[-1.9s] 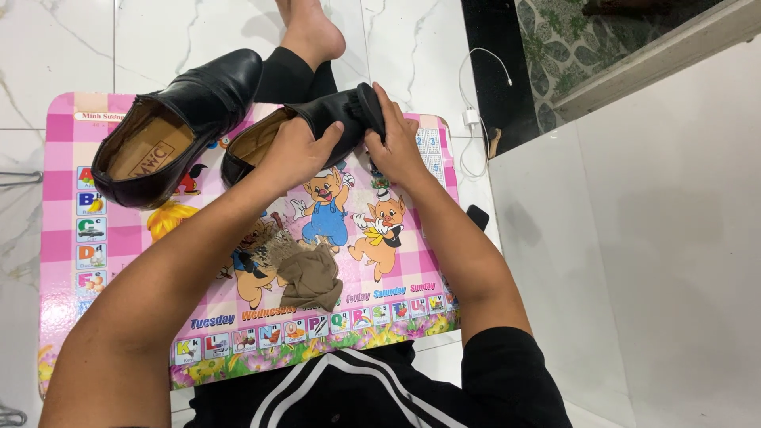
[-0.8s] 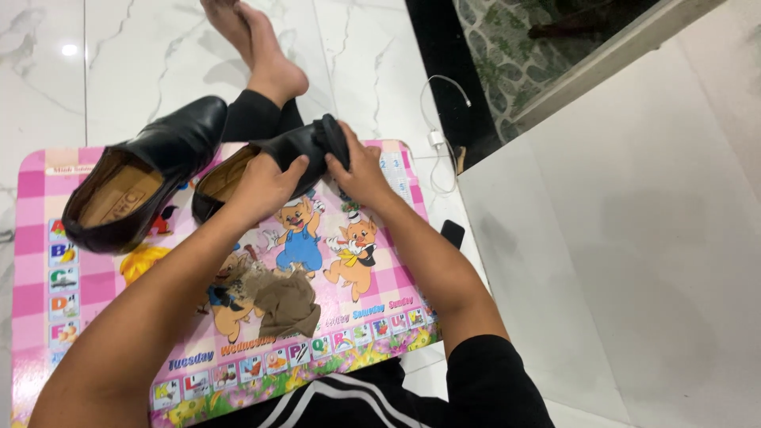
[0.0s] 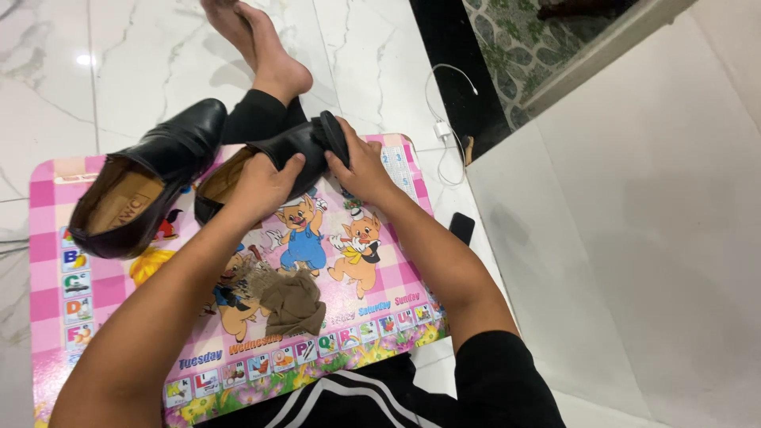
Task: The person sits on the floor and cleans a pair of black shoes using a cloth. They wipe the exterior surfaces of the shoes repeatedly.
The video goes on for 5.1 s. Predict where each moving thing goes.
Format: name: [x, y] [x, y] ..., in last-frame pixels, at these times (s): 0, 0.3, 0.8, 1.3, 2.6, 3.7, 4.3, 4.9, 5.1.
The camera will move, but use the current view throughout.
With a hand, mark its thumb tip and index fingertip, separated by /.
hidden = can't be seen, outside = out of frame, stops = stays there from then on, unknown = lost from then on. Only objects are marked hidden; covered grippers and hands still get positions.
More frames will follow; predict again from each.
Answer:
black leather loafer: [279, 151] [278, 151] [278, 152] [278, 150] [251, 164] [260, 157] stops
black shoe brush: [334, 138] [333, 137] [333, 139] [334, 137] [327, 138] [312, 158] [317, 150] [317, 150] [312, 155]
left hand: [300, 161]/[294, 173] [299, 160]/[295, 173] [299, 160]/[293, 173] [298, 159]/[294, 173] [253, 136]/[277, 177] [278, 146]/[285, 167] [279, 150]/[286, 164] stops
right hand: [327, 155]/[335, 117] [327, 154]/[335, 117] [327, 155]/[335, 118] [330, 154]/[341, 113] [323, 151]/[327, 112] [311, 178]/[308, 131] [316, 169]/[315, 125] [316, 170]/[314, 124] [311, 174]/[307, 130]

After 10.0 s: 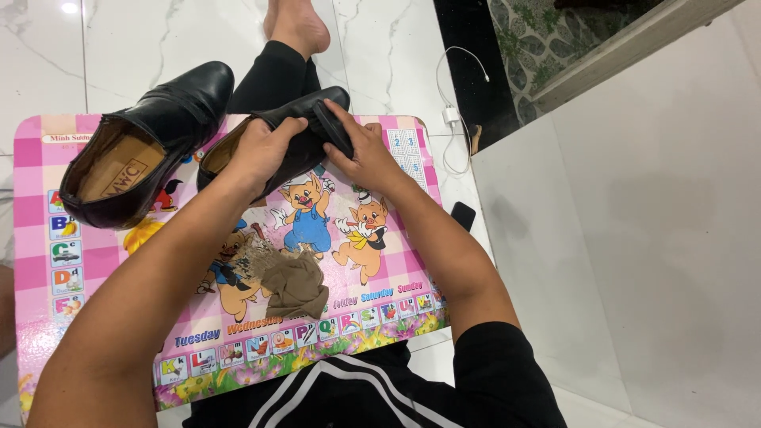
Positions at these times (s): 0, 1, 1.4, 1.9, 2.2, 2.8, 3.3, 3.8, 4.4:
black leather loafer: [276, 122] [264, 144] [272, 173] [286, 145] [294, 142] [294, 146] [286, 139] [287, 128] [285, 127]
black shoe brush: [332, 127] [322, 134] [334, 153] [336, 136] [339, 136] [334, 138] [334, 133] stops
left hand: [306, 122]/[304, 132] [295, 115]/[298, 125] [285, 149]/[301, 171] [309, 148]/[309, 154] [316, 146]/[313, 153] [320, 149]/[314, 147] [316, 132]/[313, 132] stops
right hand: [330, 151]/[330, 107] [318, 153]/[309, 112] [331, 172]/[326, 130] [333, 155]/[325, 112] [337, 156]/[329, 113] [333, 156]/[327, 112] [331, 155]/[326, 108] [332, 153]/[330, 105] [335, 152]/[334, 105]

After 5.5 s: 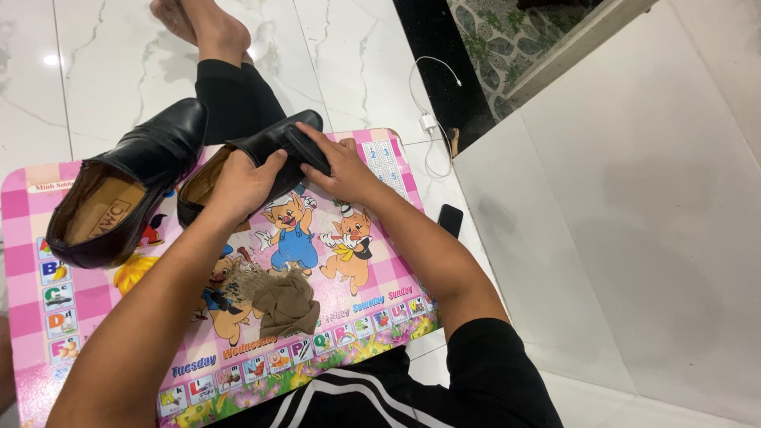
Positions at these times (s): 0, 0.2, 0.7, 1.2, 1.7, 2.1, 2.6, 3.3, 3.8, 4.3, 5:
black leather loafer: [256, 155] [256, 155] [255, 153] [252, 154] [241, 179] [230, 179] [224, 178] [228, 182] [223, 193] [261, 155] [248, 152]
black shoe brush: [307, 149] [308, 150] [306, 147] [308, 148] [297, 162] [304, 150] [301, 149] [289, 159] [278, 170] [315, 152] [302, 147]
left hand: [284, 155]/[280, 162] [284, 153]/[280, 160] [287, 156]/[282, 158] [286, 155]/[282, 161] [269, 171]/[267, 173] [261, 180]/[270, 190] [255, 179]/[270, 186] [256, 177]/[271, 178] [257, 186]/[261, 184] [293, 161]/[287, 163] [279, 154]/[274, 155]
right hand: [307, 171]/[301, 128] [306, 170]/[301, 128] [306, 170]/[302, 128] [307, 171]/[301, 126] [293, 180]/[283, 135] [303, 168]/[294, 128] [301, 166]/[288, 126] [289, 179]/[274, 137] [281, 194]/[263, 152] [312, 174]/[308, 130] [301, 169]/[298, 124]

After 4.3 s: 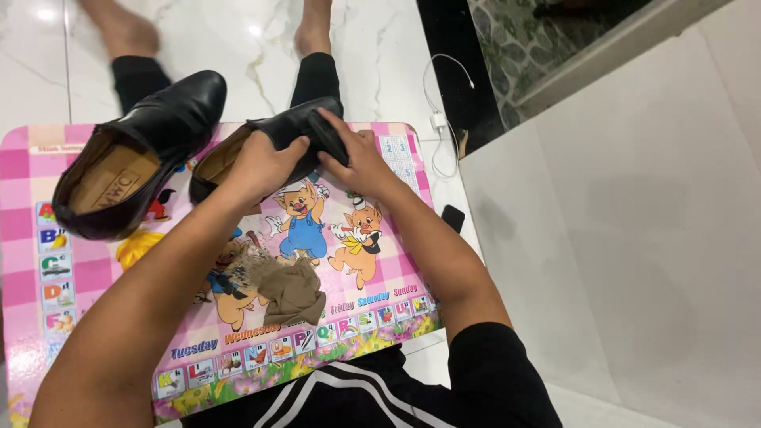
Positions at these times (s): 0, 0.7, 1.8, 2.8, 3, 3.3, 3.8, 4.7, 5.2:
black leather loafer: [274, 136] [261, 131] [257, 128] stops
black shoe brush: [328, 137] [316, 131] stops
left hand: [307, 145]/[298, 146] [294, 137]/[288, 137] [293, 129]/[290, 133] [290, 135]/[283, 139] [290, 132]/[283, 137] [288, 133]/[282, 136] stops
right hand: [323, 160]/[323, 113] [312, 154]/[314, 106] stops

